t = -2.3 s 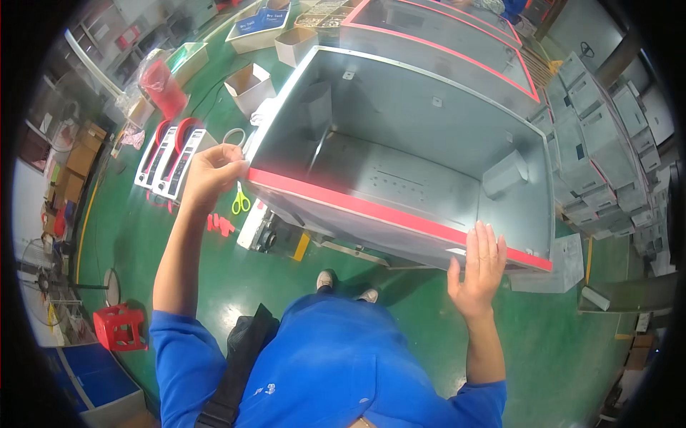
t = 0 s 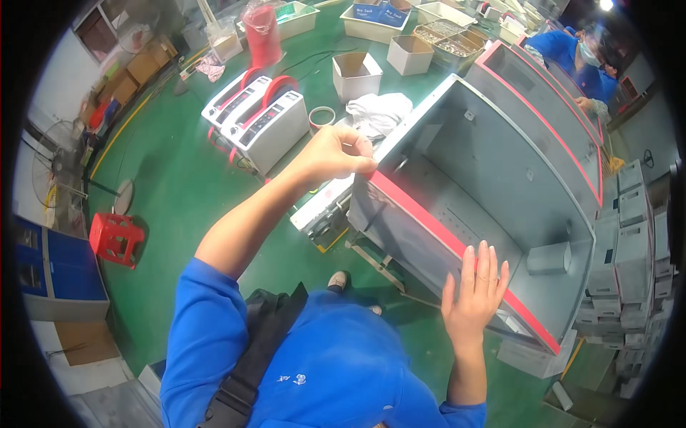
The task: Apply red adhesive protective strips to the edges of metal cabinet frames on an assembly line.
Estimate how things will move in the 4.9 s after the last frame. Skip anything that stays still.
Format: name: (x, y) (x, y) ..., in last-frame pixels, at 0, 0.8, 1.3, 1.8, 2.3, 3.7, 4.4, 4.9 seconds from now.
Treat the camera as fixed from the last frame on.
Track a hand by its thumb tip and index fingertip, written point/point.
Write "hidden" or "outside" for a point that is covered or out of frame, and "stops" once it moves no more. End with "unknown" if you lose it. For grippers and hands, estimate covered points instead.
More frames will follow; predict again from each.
gray metal cabinet frame: (477, 209) (477, 209) (477, 209) (477, 209) (477, 209) (493, 245) (470, 273) (488, 317)
long red adhesive strip: (456, 246) (464, 254) (464, 252) (455, 247) (485, 272) (511, 335) (512, 359) (566, 352)
left hand: (370, 168)/(364, 166) (374, 170)/(365, 170) (375, 171)/(366, 171) (349, 154)/(352, 131) (350, 194)/(377, 176) (404, 251)/(454, 238) (343, 340)/(427, 344) (466, 280)/(498, 277)
right hand: (456, 275)/(470, 249) (411, 243)/(420, 206) (414, 242)/(421, 205) (402, 238)/(413, 205) (404, 242)/(421, 224) (346, 313)/(359, 309) (371, 334)/(377, 322) (401, 407)/(405, 395)

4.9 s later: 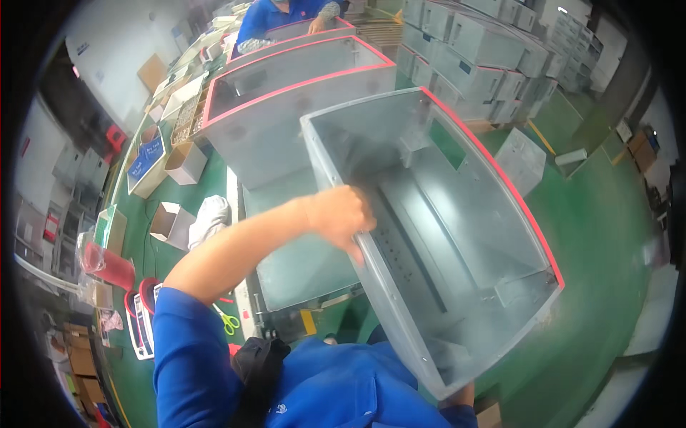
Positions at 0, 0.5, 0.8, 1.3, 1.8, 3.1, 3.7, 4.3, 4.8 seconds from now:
gray metal cabinet frame: (429, 235) (393, 213) (358, 204) (337, 190) (346, 187) stops
long red adhesive strip: (502, 174) (426, 120) (352, 111) (313, 104) stops
long red adhesive strip: hidden hidden hidden hidden hidden (243, 412) (354, 385) (374, 249) (402, 197)
left hand: (354, 261)/(373, 227) (399, 296)/(379, 277) (418, 275)/(389, 261) (401, 279)/(399, 260) (222, 362)/(219, 360) (246, 413)/(239, 403) (314, 408)/(309, 397) (206, 307)/(202, 304) (194, 275)/(196, 276)
right hand: (480, 344)/(471, 335) (524, 282)/(515, 280) (487, 214)/(481, 215) (463, 215)/(459, 216) (359, 293)/(357, 294) (252, 418)/(236, 406) (431, 345)/(432, 341) (515, 189)/(516, 188) (504, 153)/(504, 152)

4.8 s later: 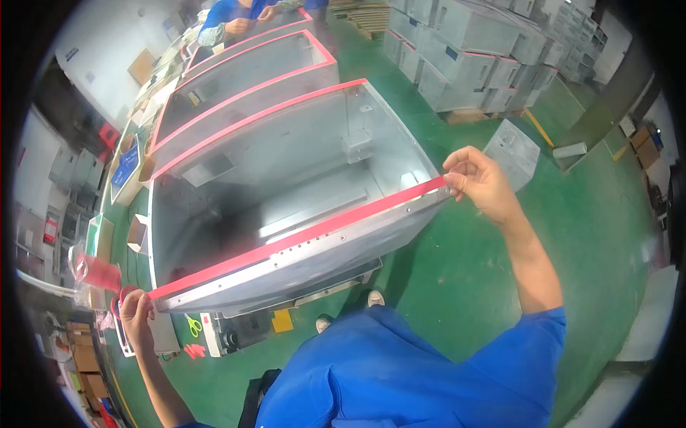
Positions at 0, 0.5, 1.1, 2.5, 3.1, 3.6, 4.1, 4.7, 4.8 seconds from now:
long red adhesive strip: (300, 236) (316, 237) (317, 244) (318, 246) (316, 248) (316, 250) (296, 256) (307, 264) (283, 260)
left hand: (143, 295)/(146, 295) (143, 299)/(145, 301) (144, 302)/(145, 304) (145, 302)/(146, 305) (145, 302)/(146, 305) (144, 303)/(146, 307) (152, 299)/(152, 304) (156, 302)/(156, 306) (157, 304)/(156, 308)
right hand: (448, 174)/(450, 173) (444, 181)/(448, 182) (440, 189)/(442, 188) (443, 190)/(446, 189) (445, 191)/(446, 190) (445, 185)/(441, 176) (453, 186)/(451, 180) (455, 190)/(460, 178) (430, 205)/(432, 191)

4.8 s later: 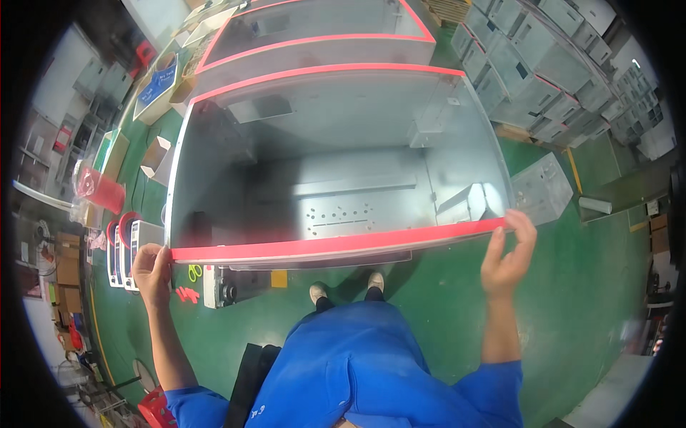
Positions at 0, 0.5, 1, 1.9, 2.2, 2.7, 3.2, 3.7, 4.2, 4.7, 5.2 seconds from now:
long red adhesive strip: (343, 242) (340, 244) (334, 243) (322, 240) (319, 240) (316, 242) (315, 240) (307, 239) (303, 236) stops
left hand: (163, 249)/(161, 253) (165, 247)/(163, 253) (166, 248)/(166, 253) (173, 247)/(171, 251) (174, 248)/(171, 252) (174, 248)/(172, 253) (174, 249)/(172, 252) (176, 247)/(173, 251) (177, 245)/(176, 248) stops
right hand: (502, 229)/(510, 218) (435, 249)/(442, 226) (424, 248)/(430, 223) (431, 247)/(432, 221) (417, 253)/(423, 225) (340, 256)/(341, 221) (342, 255)/(340, 222) (323, 259)/(322, 223) (306, 259)/(293, 228) stops

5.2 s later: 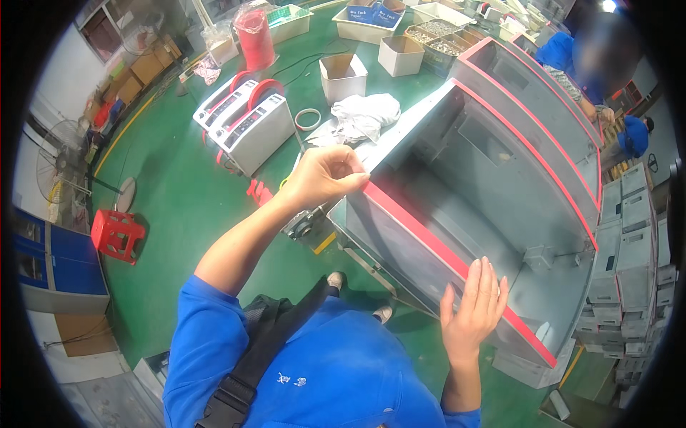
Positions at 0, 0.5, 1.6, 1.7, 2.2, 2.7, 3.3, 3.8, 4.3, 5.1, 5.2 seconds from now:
gray metal cabinet frame: (474, 219) (474, 219) (474, 219) (474, 219) (482, 237) (482, 241) (462, 234) (472, 248) (475, 238) stops
long red adhesive strip: (539, 157) (539, 157) (539, 157) (539, 157) (533, 160) (522, 163) (512, 150) (518, 158) (525, 162) stops
long red adhesive strip: (458, 265) (456, 266) (466, 279) (466, 279) (465, 300) (478, 335) (491, 318) (484, 329) (489, 333) stops
short red adhesive strip: hidden hidden hidden hidden hidden hidden (225, 161) (232, 230) (302, 301) (408, 213) (414, 207)
left hand: (364, 180)/(359, 180) (363, 182)/(359, 173) (344, 200)/(368, 188) (344, 192)/(363, 180) (385, 193)/(391, 195) (381, 285)/(403, 269) (229, 162)/(226, 162) (231, 223)/(232, 221) (287, 289)/(305, 287) (398, 113)/(402, 112) (409, 106)/(412, 105)
right hand: (455, 285)/(478, 263) (454, 286)/(477, 264) (392, 246)/(419, 228) (463, 300)/(492, 291) (563, 355)/(572, 349) (521, 346)/(539, 333) (381, 300)/(414, 295) (385, 309)/(426, 314) (317, 332)/(323, 328) (412, 343)/(419, 340) (410, 338)/(414, 336)

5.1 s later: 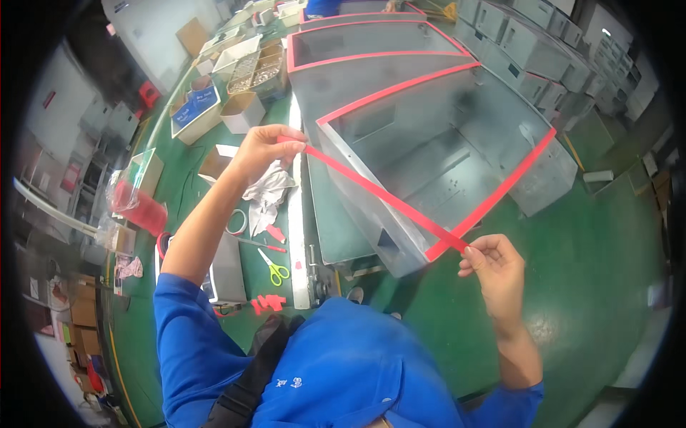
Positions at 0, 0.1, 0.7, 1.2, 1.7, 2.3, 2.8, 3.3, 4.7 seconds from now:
short red adhesive strip: (377, 192) (376, 185) (380, 176) (372, 185) stops
left hand: (300, 146)/(300, 143) (301, 135)/(301, 132) (312, 113)/(311, 116) (315, 116)/(316, 120) (315, 117)/(316, 120) (314, 118)/(315, 121) (315, 117)/(316, 121) (315, 117)/(316, 120) (323, 121)/(320, 122)
right hand: (472, 248)/(473, 243) (467, 248)/(467, 245) (455, 244)/(457, 246) (436, 256)/(439, 260) (435, 257)/(439, 260) (436, 257)/(438, 260) (435, 258)/(439, 261) (437, 261)/(445, 254) (434, 272)/(433, 257)

